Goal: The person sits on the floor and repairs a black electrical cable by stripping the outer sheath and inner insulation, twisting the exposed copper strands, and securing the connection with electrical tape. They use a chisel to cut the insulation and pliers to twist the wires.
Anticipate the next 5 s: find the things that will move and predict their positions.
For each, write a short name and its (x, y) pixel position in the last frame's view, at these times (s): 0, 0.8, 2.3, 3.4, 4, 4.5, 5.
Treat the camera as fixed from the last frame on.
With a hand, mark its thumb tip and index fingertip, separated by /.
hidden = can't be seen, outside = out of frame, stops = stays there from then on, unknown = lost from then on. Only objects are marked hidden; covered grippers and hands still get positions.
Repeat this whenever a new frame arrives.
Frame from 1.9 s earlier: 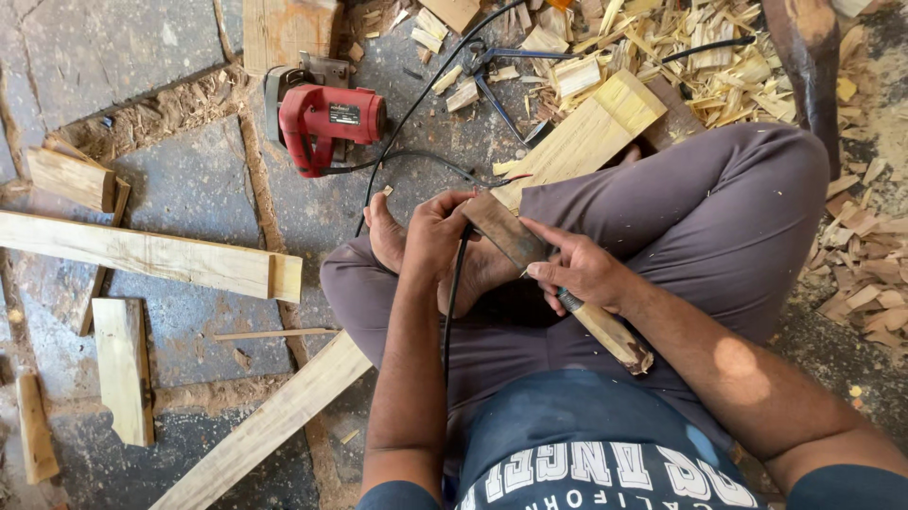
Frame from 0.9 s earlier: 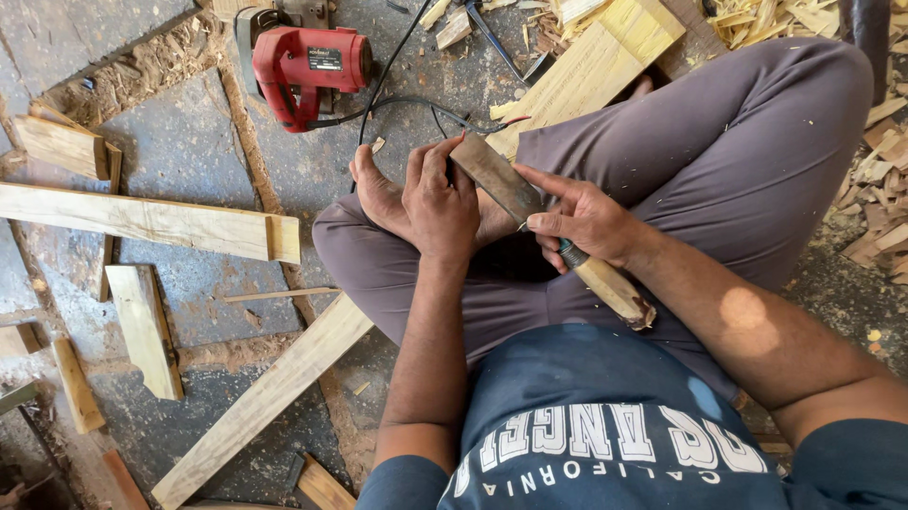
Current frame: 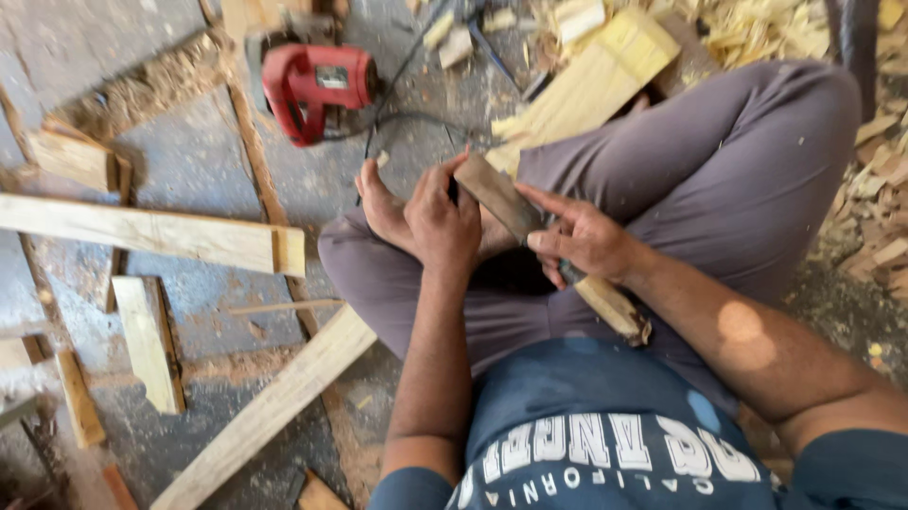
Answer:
wide chisel with wooden handle: (559, 255) (562, 254) (556, 256) (745, 152) (762, 2) (721, 30) (721, 30)
loose black electrical cable: hidden hidden (482, 153) (456, 263) (501, 219) (539, 150) (508, 143)
left hand: (456, 184)/(461, 159) (457, 190)/(464, 159) (463, 182)/(461, 168) (446, 170)/(456, 163) (500, 147)/(521, 139) (525, 155)/(540, 149) (533, 151)/(546, 148)
right hand: (535, 241)/(516, 189) (538, 241)/(517, 190) (538, 250)/(521, 191) (727, 119)/(751, 44) (733, 27)/outside (550, 143)/(517, 116) (588, 38)/(563, 19)

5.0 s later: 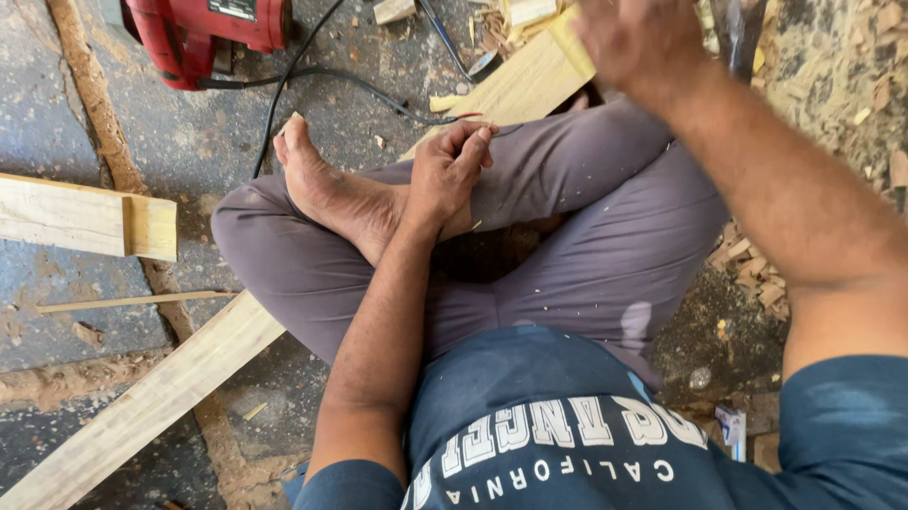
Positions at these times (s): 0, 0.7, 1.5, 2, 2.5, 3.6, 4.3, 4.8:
wide chisel with wooden handle: (669, 44) (669, 44) (667, 59) (706, 13) (678, 33) (565, 38) (546, 34) (581, 25)
loose black electrical cable: (457, 122) (467, 135) (523, 98) (523, 102) (519, 104) (527, 106) (531, 102) (517, 72)
left hand: (484, 133)/(494, 133) (496, 121)/(496, 125) (515, 97)/(514, 104) (509, 98)/(491, 101) (502, 101)/(487, 106) (506, 99)/(495, 99) (509, 97)/(498, 92) (504, 74)/(502, 80)
right hand: (562, 23)/outside (517, 103)/(520, 93) (658, 81)/(693, 76) (698, 32)/(709, 23) (759, 57)/(724, 24) (552, 44)/(557, 35) (530, 47)/(540, 31) unknown

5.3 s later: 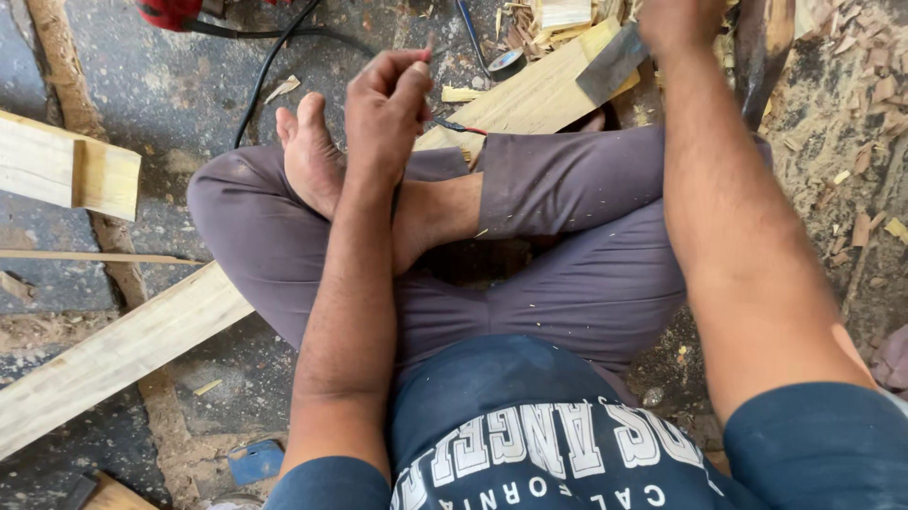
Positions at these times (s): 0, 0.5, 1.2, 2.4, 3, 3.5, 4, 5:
wide chisel with wooden handle: (636, 40) (663, 11) (663, 11) (645, 23) (510, 157) (512, 162) (495, 164) (507, 163)
loose black electrical cable: (397, 191) (394, 199) (420, 169) (423, 172) (418, 168) (419, 173) (418, 184) (422, 198)
black power cord of the red saw: (340, 35) (337, 36) (346, 32) (318, 35) stops
left hand: (421, 65)/(428, 58) (435, 64)/(443, 59) (454, 54)/(454, 53) (453, 51)/(458, 47) (421, 27)/(426, 23) (420, 31)/(431, 22) (414, 33)/(421, 31) (408, 35)/(409, 28)
right hand: (590, 6)/(605, 2) (490, 127)/(493, 121) (480, 45)/(469, 44) (651, 16)/(643, 5) (499, 145)/(494, 79) (488, 153)/(482, 104) (468, 151)/(466, 102) (477, 150)/(472, 99)

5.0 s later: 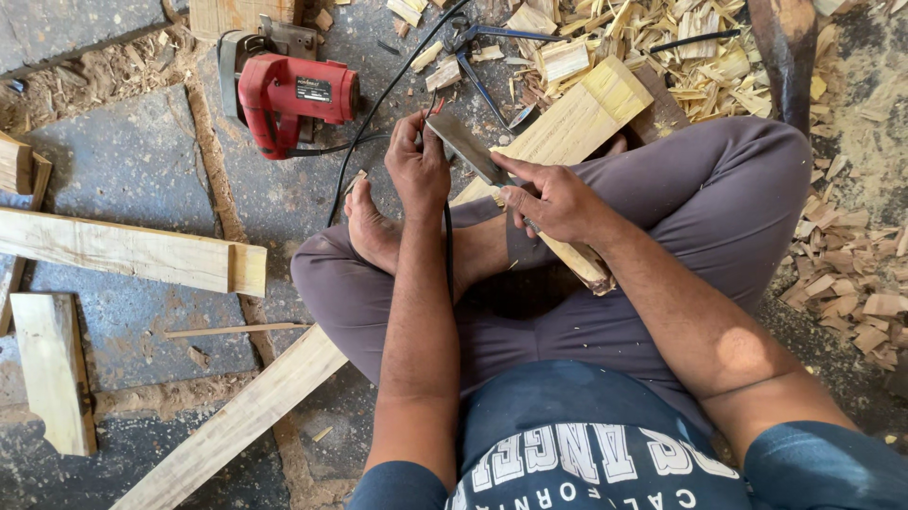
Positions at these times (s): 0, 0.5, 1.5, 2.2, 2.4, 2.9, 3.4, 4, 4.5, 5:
wide chisel with wooden handle: (522, 198) (516, 197) (527, 197) (597, 159) (585, 156) (543, 174) (518, 186) stops
loose black electrical cable: (450, 241) (449, 235) (449, 230) (464, 275) stops
black power cord of the red saw: (369, 137) (369, 137) (369, 137) (399, 136) (383, 135) (370, 131) stops
left hand: (432, 119)/(433, 114) (438, 123)/(439, 111) (422, 120)/(425, 113) (496, 149)/(492, 132) (463, 127)/(467, 120) (443, 101)/(452, 92) (455, 111)/(458, 92) (455, 105)/(458, 99) (454, 106)/(452, 100) (453, 108)/(451, 104)
right hand: (503, 194)/(494, 154) (498, 196)/(492, 151) (507, 191)/(500, 150) (577, 114)/(578, 74) (555, 134)/(552, 89) (524, 174)/(521, 126) (511, 190)/(512, 139) (511, 183)/(516, 133) (511, 190)/(514, 139) (507, 190)/(514, 141)

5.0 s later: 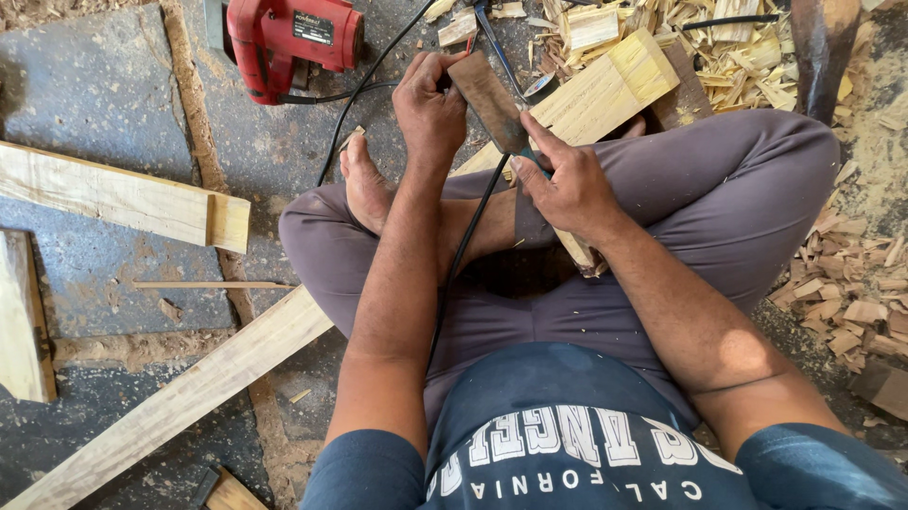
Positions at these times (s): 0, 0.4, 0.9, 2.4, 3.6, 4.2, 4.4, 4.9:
wide chisel with wooden handle: (532, 163) (535, 157) (662, 109) (545, 148) stops
black power cord of the red saw: (376, 86) (379, 85) (418, 86) (396, 82) (393, 85) stops
left hand: (465, 67)/(464, 62) (469, 67)/(453, 34) (532, 90)/(527, 84) (487, 43)/(490, 28) (489, 42)/(487, 38) (488, 39)/(486, 36) (480, 34)/(481, 28) (481, 41)/(485, 29)
right hand: (516, 163)/(528, 111) (523, 154)/(535, 104) (686, 58)/(695, 18) (530, 146)/(547, 103) (539, 146)/(552, 106) (534, 144)/(549, 101) stops

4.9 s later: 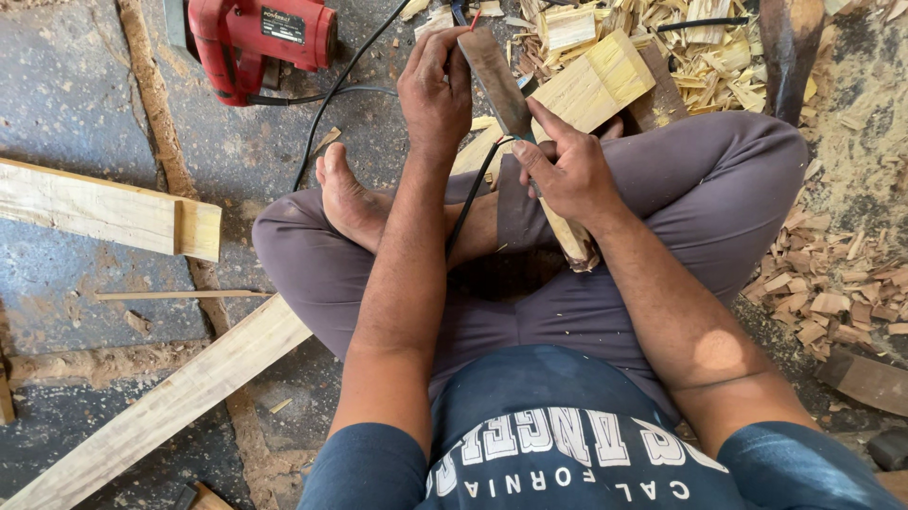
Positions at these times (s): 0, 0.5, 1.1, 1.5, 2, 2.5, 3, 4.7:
wide chisel with wooden handle: (531, 149) (526, 150) (532, 149) (549, 146) outside (664, 29) stops
black power cord of the red saw: (366, 88) (360, 86) (368, 90) (368, 90) (357, 92) (360, 100) (336, 109) (314, 106)
blue-handled pincer pliers: (460, 11) (460, 11) (460, 11) (460, 11) (460, 11) (460, 11) (460, 11) (496, 5)
left hand: (460, 43)/(464, 31) (453, 45)/(458, 29) (458, 49)/(466, 36) (466, 41)/(470, 35) (456, 35)/(457, 38) (491, 113)/(486, 116) (480, 205)/(481, 191) (451, 126)/(452, 120)
right hand: (517, 146)/(532, 100) (514, 152)/(529, 101) (517, 147)/(537, 98) (538, 142)/(559, 84) (663, 7)/outside (544, 83)/(539, 69) (500, 198)/(525, 199) (548, 13)/outside

